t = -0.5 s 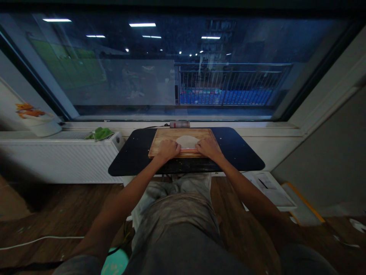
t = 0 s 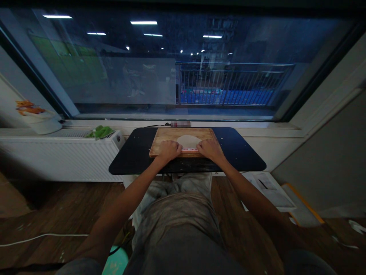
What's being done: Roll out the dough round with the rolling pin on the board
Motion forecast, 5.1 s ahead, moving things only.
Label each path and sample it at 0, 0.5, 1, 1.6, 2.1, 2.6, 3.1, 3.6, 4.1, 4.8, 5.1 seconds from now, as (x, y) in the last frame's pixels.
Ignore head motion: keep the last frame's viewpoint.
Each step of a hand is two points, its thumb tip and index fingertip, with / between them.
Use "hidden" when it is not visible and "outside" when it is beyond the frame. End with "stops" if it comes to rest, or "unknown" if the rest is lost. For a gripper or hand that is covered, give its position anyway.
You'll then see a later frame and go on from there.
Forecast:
wooden rolling pin with red and white label: (189, 150) (188, 149) (188, 145) (188, 147) (187, 149) (188, 145) (188, 145) (188, 145) (187, 144) stops
left hand: (179, 144)/(174, 147) (178, 142)/(174, 145) (178, 138)/(174, 141) (178, 140)/(173, 143) (179, 140)/(175, 143) (177, 140)/(174, 143) (178, 140)/(174, 143) (177, 138)/(174, 142) (177, 138)/(174, 142) (175, 135)/(173, 135) (174, 136)/(173, 135)
right hand: (198, 145)/(200, 147) (197, 141)/(199, 144) (195, 134)/(198, 136) (196, 137)/(196, 135) (197, 144)/(196, 136) (193, 134)/(192, 131) (193, 137)/(193, 131) (193, 135)/(192, 131) (193, 136)/(193, 132) stops

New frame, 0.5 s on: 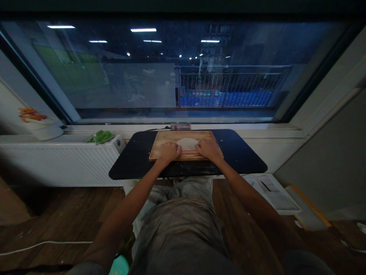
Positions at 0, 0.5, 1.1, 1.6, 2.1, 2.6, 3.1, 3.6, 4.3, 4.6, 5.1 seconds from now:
wooden rolling pin with red and white label: (188, 152) (188, 148) (189, 150) (188, 152) (188, 148) stops
left hand: (178, 145)/(174, 148) (178, 141)/(174, 144) (178, 143)/(173, 146) (179, 143)/(175, 146) (177, 143)/(174, 146) (178, 143)/(174, 147) (177, 141)/(174, 145) (177, 141)/(174, 145) (175, 139)/(173, 138) (174, 139)/(173, 138) (175, 142)/(174, 141)
right hand: (197, 144)/(200, 146) (195, 136)/(198, 138) (196, 140)/(196, 138) (197, 146)/(196, 139) (193, 137)/(191, 134) (193, 140)/(193, 134) (192, 137)/(192, 133) (193, 138)/(193, 134) stops

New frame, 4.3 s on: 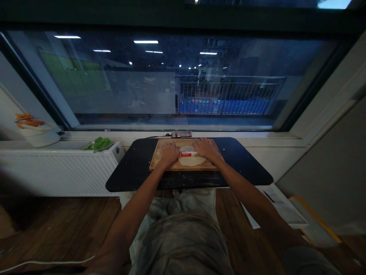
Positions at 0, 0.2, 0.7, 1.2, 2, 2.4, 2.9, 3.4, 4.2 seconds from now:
wooden rolling pin with red and white label: (187, 154) (188, 153) (188, 155) (189, 157) (200, 137) stops
flat dough round: (190, 156) (190, 156) (190, 156) (190, 156) (190, 156) (192, 156) (194, 154) (184, 150) (185, 157)
left hand: (176, 147)/(174, 146) (175, 147)/(174, 146) (176, 150)/(175, 150) (177, 155)/(178, 156) (178, 152)/(177, 147) (188, 152)/(181, 150) (187, 148)/(188, 143) (184, 141)/(185, 140) (184, 164)/(184, 158)
right hand: (194, 145)/(192, 144) (194, 146)/(192, 144) (192, 148)/(193, 145) (194, 158)/(194, 154) (205, 144)/(208, 144) stops

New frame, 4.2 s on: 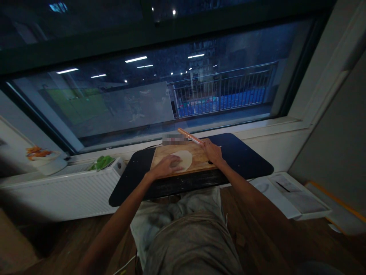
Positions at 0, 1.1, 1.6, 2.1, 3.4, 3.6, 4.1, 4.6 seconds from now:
flat dough round: (180, 160) (178, 160) (175, 160) (176, 159) (186, 156) (186, 156) (186, 154) (178, 161)
left hand: (182, 168)/(181, 161) (191, 162)/(187, 161) (177, 169)/(182, 164) (183, 164)/(181, 156) (194, 158)/(197, 152) (194, 156)/(196, 151) (200, 154)/(198, 148) (189, 164)/(190, 159)

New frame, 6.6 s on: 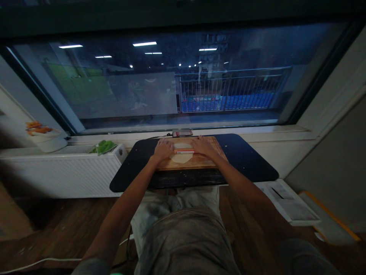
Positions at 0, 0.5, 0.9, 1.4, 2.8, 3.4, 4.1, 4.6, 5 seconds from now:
wooden rolling pin with red and white label: (183, 152) (184, 155) (184, 160) (184, 158) (184, 160) (183, 156) (186, 163) (183, 158) (184, 160)
left hand: (173, 146)/(174, 146) (172, 152)/(173, 154) (171, 159)/(173, 157) (171, 157)/(172, 152) (171, 161)/(172, 155) (170, 153)/(171, 153) (171, 167)/(173, 159) (170, 157)/(172, 155) (172, 159)/(172, 158)
right hand: (191, 144)/(190, 143) (194, 147)/(194, 147) (195, 153)/(196, 150) (194, 150)/(196, 148) (195, 154)/(194, 150) (193, 147)/(194, 149) (197, 160)/(196, 153) (194, 150)/(194, 150) (194, 153)/(195, 155)

